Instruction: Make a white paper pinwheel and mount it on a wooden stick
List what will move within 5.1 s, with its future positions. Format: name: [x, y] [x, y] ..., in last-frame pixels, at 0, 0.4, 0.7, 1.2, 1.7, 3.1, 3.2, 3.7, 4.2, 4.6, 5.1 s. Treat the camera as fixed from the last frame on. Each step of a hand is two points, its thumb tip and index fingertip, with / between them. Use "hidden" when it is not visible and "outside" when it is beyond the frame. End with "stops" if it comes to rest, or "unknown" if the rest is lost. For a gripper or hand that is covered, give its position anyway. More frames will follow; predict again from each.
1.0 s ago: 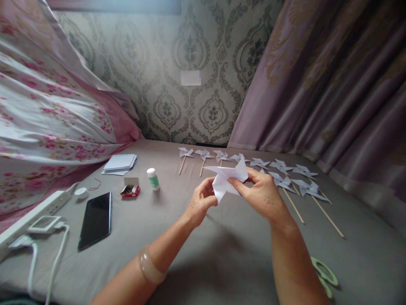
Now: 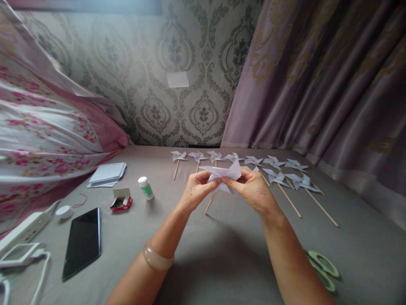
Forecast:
white paper pinwheel on wooden stick: [221, 179] [221, 179] [221, 178] [224, 175] [221, 175] [207, 168] [208, 169] [210, 171] [217, 174] stops
left hand: [224, 181]/[223, 179] [223, 182]/[223, 181] [222, 182]/[222, 183] [224, 179]/[222, 179] [213, 212]/[213, 208] [211, 212]/[213, 211] [211, 213]/[213, 211] [213, 215]/[214, 213] stops
right hand: [221, 178]/[221, 175] [222, 178]/[222, 177] [222, 178]/[222, 178] [222, 175]/[221, 174] [227, 174]/[224, 171] [217, 189]/[207, 189] [226, 178]/[220, 168] [230, 185]/[222, 182] [240, 179]/[237, 158] [235, 188]/[226, 189] [234, 187]/[225, 185]

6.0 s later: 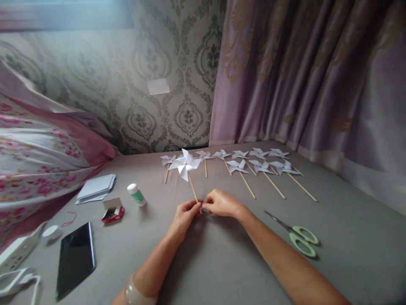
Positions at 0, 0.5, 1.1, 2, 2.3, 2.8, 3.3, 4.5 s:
white paper pinwheel on wooden stick: [187, 168] [188, 170] [200, 169] [216, 172] stops
white paper pinwheel on wooden stick: [168, 162] [168, 162] [168, 162] [168, 162] [168, 162] [168, 162] [169, 162] [199, 165]
left hand: [203, 204]/[205, 203] [207, 207]/[207, 205] [209, 207]/[209, 208] [207, 206]/[207, 208] [207, 206]/[207, 208] [207, 206]/[207, 208] [176, 183]/[177, 180] [194, 188]/[194, 190]
right hand: [205, 206]/[208, 213] [203, 213]/[204, 218] [213, 209]/[215, 212] [226, 200]/[227, 205] [226, 199]/[228, 205] stops

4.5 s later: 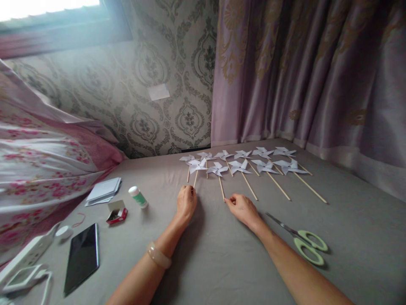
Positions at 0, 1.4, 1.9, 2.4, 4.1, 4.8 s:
black smartphone: [82, 257] [82, 257] [82, 257] [82, 257] [85, 257] [167, 247]
left hand: [193, 190]/[194, 192] [193, 195]/[192, 197] [180, 239]/[177, 227] [164, 265]/[164, 246] [100, 262]/[62, 273] [163, 268]/[153, 251]
right hand: [226, 200]/[228, 204] [225, 199]/[228, 204] [234, 228]/[233, 229] [233, 257]/[231, 238] [229, 277]/[222, 258] [174, 226]/[161, 242]

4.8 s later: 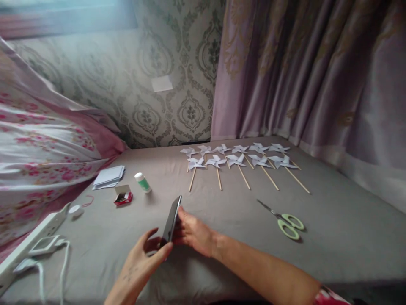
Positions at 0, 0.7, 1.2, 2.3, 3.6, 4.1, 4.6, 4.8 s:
black smartphone: [171, 223] [209, 184] [198, 181] [203, 184] [202, 184] [202, 184] [211, 189] [211, 189]
left hand: [169, 237]/[159, 227] [202, 182]/[208, 184] [193, 181]/[197, 182] [197, 184]/[201, 184] [195, 184]/[199, 184] [196, 184]/[200, 184] [204, 188]/[209, 188] [205, 189]/[210, 189]
right hand: [179, 204]/[166, 217] [222, 170]/[207, 174] [202, 197]/[201, 183] [214, 180]/[206, 194] [206, 190]/[204, 186] [205, 194]/[205, 187] [216, 181]/[216, 179] [217, 181]/[217, 181]

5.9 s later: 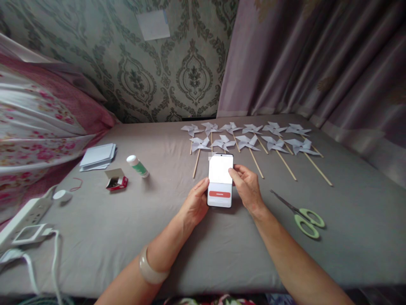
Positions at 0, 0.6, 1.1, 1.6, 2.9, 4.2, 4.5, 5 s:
black smartphone: [220, 180] [221, 181] [221, 182] [219, 181] [215, 177] [209, 173] stops
left hand: [212, 179]/[217, 179] [213, 179]/[218, 180] [214, 180]/[219, 180] [211, 179]/[216, 178] [206, 177]/[212, 175] [201, 173]/[206, 172] stops
right hand: [228, 169]/[226, 169] [228, 168]/[226, 170] [227, 168]/[227, 170] [230, 167]/[225, 170] [223, 174]/[219, 166] [210, 187]/[213, 167] stops

